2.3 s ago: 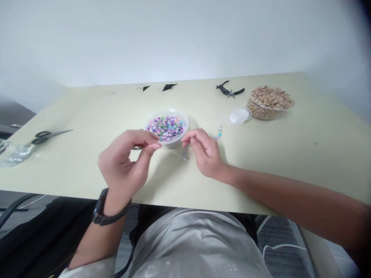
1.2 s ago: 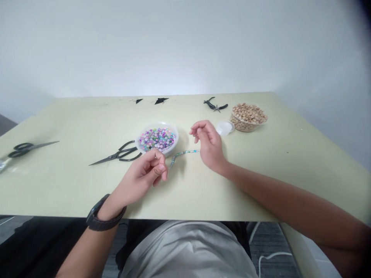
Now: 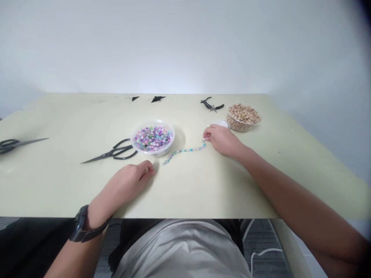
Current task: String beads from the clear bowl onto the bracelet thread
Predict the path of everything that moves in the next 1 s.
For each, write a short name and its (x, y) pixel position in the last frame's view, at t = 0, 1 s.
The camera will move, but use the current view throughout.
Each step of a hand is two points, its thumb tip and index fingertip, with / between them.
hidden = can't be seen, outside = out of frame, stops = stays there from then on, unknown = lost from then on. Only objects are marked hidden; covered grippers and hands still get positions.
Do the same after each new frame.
beaded bracelet thread: (184, 151) (178, 156)
left hand: (151, 170)/(148, 176) (133, 160)/(127, 174)

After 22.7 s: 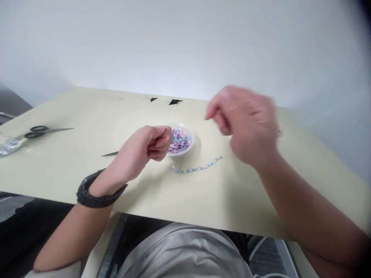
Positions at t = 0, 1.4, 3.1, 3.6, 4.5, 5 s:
beaded bracelet thread: (196, 169) (194, 159) (192, 157) (200, 154) (201, 156) (199, 157)
left hand: (167, 132)/(152, 144) (171, 133)/(174, 136) (183, 167)/(184, 171) unknown
right hand: (205, 101)/(196, 123) (188, 170)/(190, 174) (201, 163)/(195, 152) (196, 165)/(188, 172) (196, 164)/(194, 166) (196, 166)/(193, 166)

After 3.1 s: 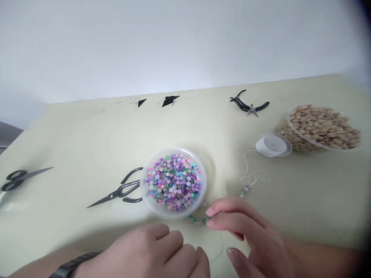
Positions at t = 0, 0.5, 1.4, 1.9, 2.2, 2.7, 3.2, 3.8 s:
beaded bracelet thread: (206, 219) (220, 212) (221, 211) (219, 211) (219, 211) (203, 222) (203, 224) (209, 228)
right hand: (227, 254)/(213, 232) (220, 264)/(205, 255) (217, 236)/(213, 240) (217, 235)/(212, 240) (217, 235)/(212, 241) (213, 233)/(209, 239) (212, 228)/(208, 233) (216, 220)/(217, 235)

